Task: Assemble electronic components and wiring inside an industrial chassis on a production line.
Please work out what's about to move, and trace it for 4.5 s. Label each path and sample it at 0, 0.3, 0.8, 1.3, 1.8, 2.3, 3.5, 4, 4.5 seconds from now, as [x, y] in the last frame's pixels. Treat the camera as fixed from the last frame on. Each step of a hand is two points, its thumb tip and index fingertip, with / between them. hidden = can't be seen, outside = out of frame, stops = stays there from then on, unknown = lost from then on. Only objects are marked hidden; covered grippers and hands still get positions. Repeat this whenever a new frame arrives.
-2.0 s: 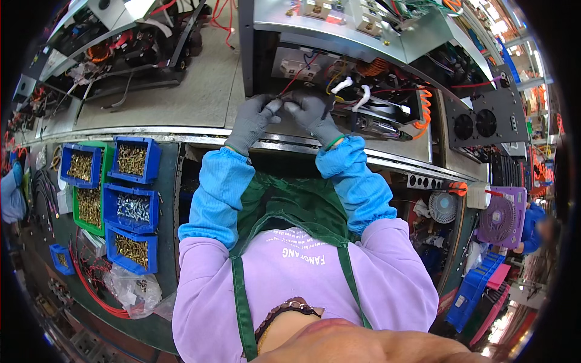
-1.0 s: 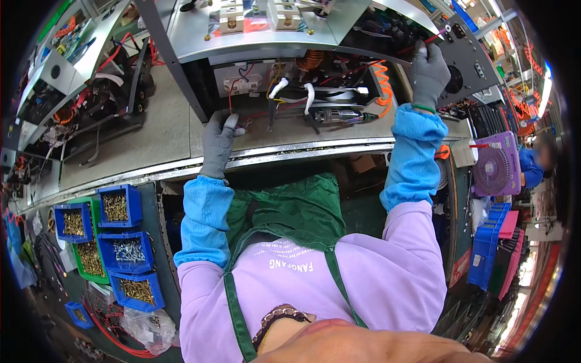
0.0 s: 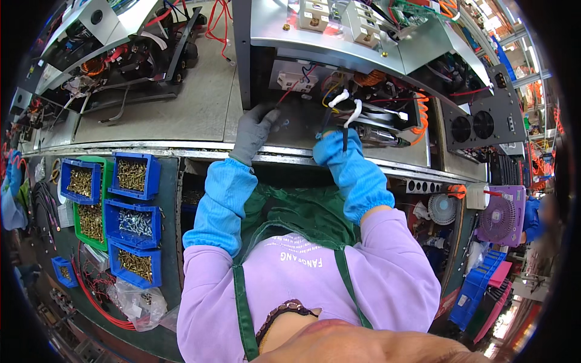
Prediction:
red wire with purple component: [276, 113] [284, 113] [276, 116] [281, 121] [283, 116] [282, 116] [283, 94] [285, 98] [287, 97]
left hand: [275, 110]/[276, 105] [283, 113]/[283, 110] [276, 115]/[277, 111] [276, 112]/[280, 110] [277, 108]/[277, 104] [276, 103]/[276, 102] [286, 98]/[286, 88] [291, 96]/[292, 87] [292, 95]/[291, 87]
right hand: [278, 111]/[277, 104] [291, 110]/[285, 105] [279, 112]/[279, 105] [294, 115]/[292, 104] [295, 120]/[294, 105] [304, 117]/[307, 105] [294, 111]/[290, 98] [293, 87]/[301, 82] [296, 86]/[306, 83]

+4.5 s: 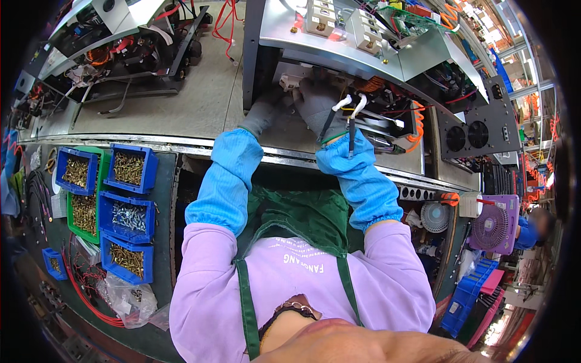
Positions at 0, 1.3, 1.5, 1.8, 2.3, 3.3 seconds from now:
silver pneumatic screwdriver: [381, 145] [354, 202] [319, 196] [304, 187] [305, 181] [287, 186]
orange coiled air hose: [417, 126] [470, 157] [455, 165] [429, 149] [434, 157] [416, 147]
red wire with purple component: [286, 100] [284, 98] [284, 96] [275, 93] [283, 97] [284, 95]
left hand: [291, 99]/[289, 90] [292, 97]/[290, 93] [288, 95]/[290, 92] [276, 96]/[277, 88] [288, 95]/[290, 91] [281, 104]/[283, 85]
right hand: [295, 89]/[305, 87] [368, 186]/[340, 189] [314, 209]/[319, 167] [293, 193]/[306, 153] [295, 190]/[310, 152] [284, 176]/[290, 148]

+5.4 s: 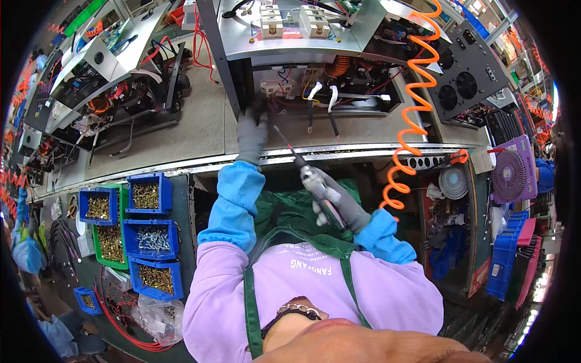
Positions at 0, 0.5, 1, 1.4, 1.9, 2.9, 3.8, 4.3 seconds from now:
silver pneumatic screwdriver: [320, 195] [334, 191] [336, 193] [334, 194] [334, 194] [333, 190] [341, 190] [344, 190]
orange coiled air hose: [417, 102] [431, 101] stops
left hand: [265, 114]/[258, 103] [284, 103]/[281, 99] [275, 111]/[273, 102] [291, 105]/[284, 99] [280, 135]/[277, 128] [286, 121]/[290, 119] [294, 76]/[287, 68] [307, 82]/[298, 78]
right hand: [318, 185]/[309, 174] [335, 193]/[328, 174] [337, 193]/[330, 173] [336, 195]/[330, 174] [338, 200]/[331, 174] [346, 196]/[326, 170] unknown

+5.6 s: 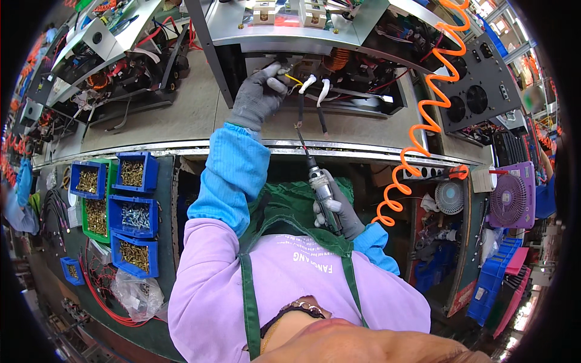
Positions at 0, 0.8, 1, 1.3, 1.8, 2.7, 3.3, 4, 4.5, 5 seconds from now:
silver pneumatic screwdriver: [324, 197] [323, 197] [323, 197] [324, 191] [315, 174] [312, 180] [310, 176] [313, 176] [311, 166] [309, 164]
orange coiled air hose: [432, 109] [428, 115] [427, 116] [425, 117] [419, 112] [421, 113] [421, 111] [422, 114] [422, 112] [423, 109]
yellow wire with ring terminal: [292, 79] [286, 89] stops
left hand: [275, 69]/[278, 65] [269, 86]/[271, 84] [267, 86]/[263, 86] [262, 86]/[259, 80] [274, 87]/[273, 78] [273, 87]/[270, 81] [275, 90]/[271, 81] [276, 91]/[273, 82] [276, 87]/[274, 79] [270, 93]/[267, 84]

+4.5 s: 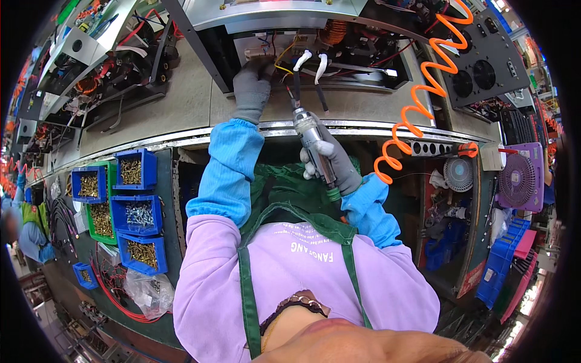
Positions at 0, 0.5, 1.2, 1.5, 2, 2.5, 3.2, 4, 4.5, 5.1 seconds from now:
silver pneumatic screwdriver: [314, 147] [312, 145] [308, 146] [303, 146] [294, 149] [295, 148] [295, 150] [309, 163] [311, 168] [308, 172]
orange coiled air hose: [429, 87] [430, 84] [429, 77] [431, 75] [430, 66] [432, 66] [431, 66] [437, 76] [435, 81] [429, 89]
small brass screw: hidden hidden hidden hidden hidden hidden hidden hidden [273, 94] [258, 95]
left hand: [271, 67]/[269, 58] [265, 74]/[261, 64] [278, 81]/[274, 60] [277, 86]/[280, 61] [277, 89]/[284, 60] [276, 72]/[252, 68] [281, 74]/[252, 64] [280, 105]/[274, 100] [264, 94]/[266, 91] [253, 87]/[261, 85]
right hand: [317, 146]/[311, 116] [313, 131]/[311, 113] [315, 127]/[307, 112] [301, 134]/[306, 112] [287, 153]/[300, 113] [291, 148]/[301, 112] [288, 146]/[301, 112] [307, 174]/[311, 134] [309, 182]/[313, 139] [307, 192]/[305, 142]

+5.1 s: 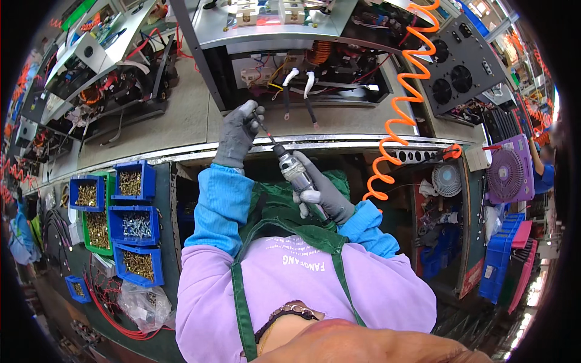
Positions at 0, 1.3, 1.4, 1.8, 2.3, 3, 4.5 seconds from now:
silver pneumatic screwdriver: [300, 181] [324, 178] [326, 176] [325, 179] [327, 181] [321, 181] [304, 173]
orange coiled air hose: [406, 96] [415, 77] [414, 76] [411, 84] [412, 86] [411, 88] [401, 98]
black cable with white sleeve: [285, 88] [285, 88] [285, 88] [285, 88] [285, 88] [285, 88] [257, 67]
thin blue wire: [261, 62] hidden hidden hidden hidden [238, 78] [251, 74]
small brass screw: [253, 113] [276, 85] [278, 83] [277, 86] [284, 88] [276, 96] [259, 93]
left hand: [248, 105]/[255, 104] [265, 80]/[271, 84] [246, 83]/[251, 83] [250, 78]/[240, 70] [242, 79]/[232, 75] [238, 88]/[240, 86] [252, 90]/[254, 81]
right hand: [301, 198]/[297, 155] [337, 200]/[320, 149] [337, 198]/[321, 147] [337, 200]/[322, 149] [337, 197]/[324, 151] [328, 198]/[318, 153] [310, 163]/[296, 140]

